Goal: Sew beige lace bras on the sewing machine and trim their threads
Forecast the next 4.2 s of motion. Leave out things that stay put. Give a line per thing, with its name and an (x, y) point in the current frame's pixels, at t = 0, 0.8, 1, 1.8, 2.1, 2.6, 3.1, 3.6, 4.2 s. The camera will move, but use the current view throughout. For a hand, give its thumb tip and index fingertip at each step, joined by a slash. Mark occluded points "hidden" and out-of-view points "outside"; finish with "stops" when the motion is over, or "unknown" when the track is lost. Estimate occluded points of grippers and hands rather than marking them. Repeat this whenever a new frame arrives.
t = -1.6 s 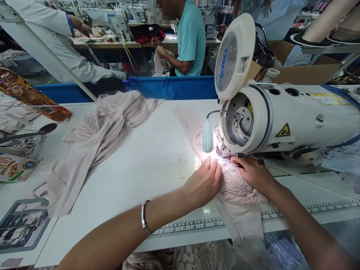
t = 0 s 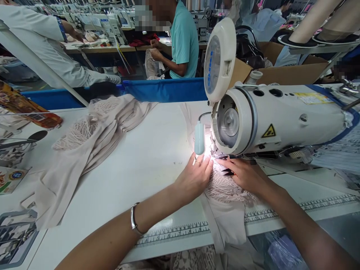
beige lace bra: (219, 178) (216, 179) (216, 180) (204, 171) (205, 171) (203, 169) (201, 168) (198, 162) (192, 154)
black thread snips: (228, 173) (226, 173) (231, 173) (231, 178) (232, 179) (232, 180) stops
left hand: (205, 171)/(212, 161) (209, 171)/(217, 165) (214, 178)/(214, 179) (211, 167)/(207, 171) (208, 167)/(205, 173) (205, 164)/(204, 170) (204, 164)/(206, 168) (206, 167)/(207, 169) (210, 172)/(215, 172)
right hand: (236, 170)/(216, 160) (232, 172)/(216, 162) (232, 171)/(218, 163) (237, 171)/(215, 166) (231, 169)/(216, 168) (233, 169)/(214, 167) (236, 171)/(216, 168) (235, 170)/(216, 170) (233, 169)/(218, 172)

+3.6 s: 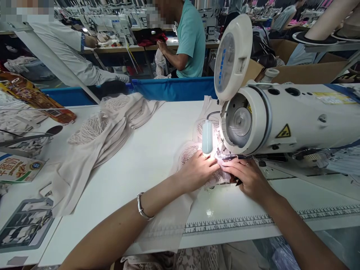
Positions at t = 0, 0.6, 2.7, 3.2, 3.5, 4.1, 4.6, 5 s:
beige lace bra: (204, 161) (199, 153) (186, 136) (188, 205) (208, 265) outside outside outside
black thread snips: (238, 182) (240, 183) hidden (211, 201) (271, 259) outside outside outside
left hand: (212, 167)/(213, 169) (216, 172)/(221, 172) (188, 147)/(183, 138) (177, 206)/(185, 200) outside/(192, 265) outside outside outside/(186, 269)

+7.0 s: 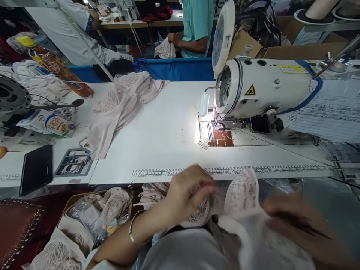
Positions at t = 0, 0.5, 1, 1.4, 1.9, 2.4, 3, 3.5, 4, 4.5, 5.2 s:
beige lace bra: (242, 218) (215, 204) (207, 208) (205, 206) (205, 204) (206, 202) (208, 196) (218, 204) (221, 207) (222, 207) (230, 207)
black thread snips: (301, 224) (240, 209) (243, 210) (243, 205) (245, 203) (260, 204) (258, 191) (252, 199) (259, 203) (268, 197) (260, 202)
left hand: (216, 185)/(217, 183) (214, 195)/(212, 197) (218, 200)/(213, 198) (214, 193)/(206, 193) (210, 189)/(201, 190) (201, 183)/(195, 182) (195, 177)/(191, 178) (224, 216)/(221, 194) (228, 197)/(219, 201) (227, 196)/(218, 201) (239, 203)/(239, 194)
right hand: (261, 215)/(268, 224) (239, 192)/(227, 194) (229, 225)/(228, 217) (225, 199)/(222, 197) (232, 193)/(227, 195) (245, 200)/(248, 211) (241, 181)/(239, 182) (235, 197)/(241, 207) (241, 200)/(238, 203) (248, 189)/(250, 197) (241, 192)/(244, 194)

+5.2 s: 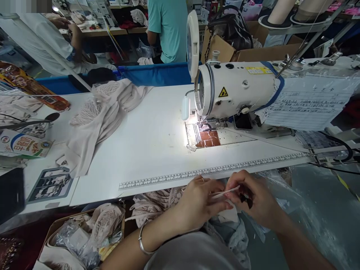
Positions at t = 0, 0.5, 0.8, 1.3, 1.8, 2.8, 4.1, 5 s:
beige lace bra: (218, 208) (216, 208) (215, 208) (215, 207) (216, 202) (217, 196) (164, 201) (158, 201)
black thread snips: (245, 198) (235, 183) (239, 184) (247, 187) (256, 191) (280, 180) (186, 187) (183, 192)
left hand: (227, 202)/(226, 193) (226, 185)/(223, 195) (225, 186)/(225, 195) (224, 186)/(224, 195) (214, 191)/(209, 188) (191, 192)/(186, 193) (106, 197)/(111, 200) (113, 188)/(113, 188)
right hand: (227, 191)/(231, 192) (235, 182)/(230, 192) (226, 184)/(224, 188) (232, 175)/(229, 179) (238, 181)/(236, 190) (260, 174)/(258, 176) (176, 187)/(177, 189) (190, 180)/(172, 178)

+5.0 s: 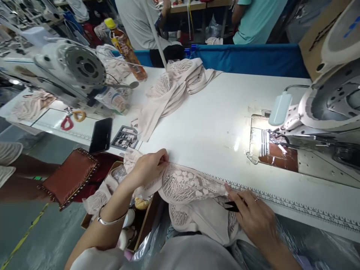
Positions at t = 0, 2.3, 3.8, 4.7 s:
beige lace bra: (191, 191) (202, 204) stops
beige lace bra: (166, 88) (219, 185) (241, 163) (232, 174)
black thread snips: (233, 206) hidden (269, 163) (245, 168)
left hand: (164, 162)/(164, 163) (249, 156)/(270, 160) (242, 176)/(230, 179) (253, 181)/(229, 188)
right hand: (245, 196)/(224, 184) (256, 229)/(249, 249) (257, 154)/(257, 166) (235, 162)/(244, 175)

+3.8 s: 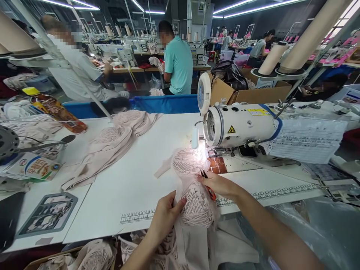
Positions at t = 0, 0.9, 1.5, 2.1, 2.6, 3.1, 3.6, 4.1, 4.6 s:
beige lace bra: (190, 184) (186, 197) (192, 188) (193, 194) (206, 192) (221, 189) (217, 194) (216, 197) (217, 197)
black thread snips: (204, 175) (192, 187) (201, 180) (198, 197) (218, 194) (223, 165) (215, 164) (213, 167) (211, 169)
left hand: (188, 196)/(185, 203) (196, 196)/(185, 213) (187, 190)/(193, 194) (173, 158)/(171, 155) (204, 190)/(209, 181) (218, 195)/(219, 178) (212, 177)/(207, 167) (213, 178)/(209, 167) (212, 178)/(209, 165)
right hand: (194, 173)/(200, 182) (183, 185)/(194, 194) (193, 179)/(199, 187) (199, 197)/(196, 200) (216, 192)/(212, 185) (229, 167)/(224, 168) (212, 162)/(215, 167) (213, 165)/(209, 164) (214, 166)/(207, 160)

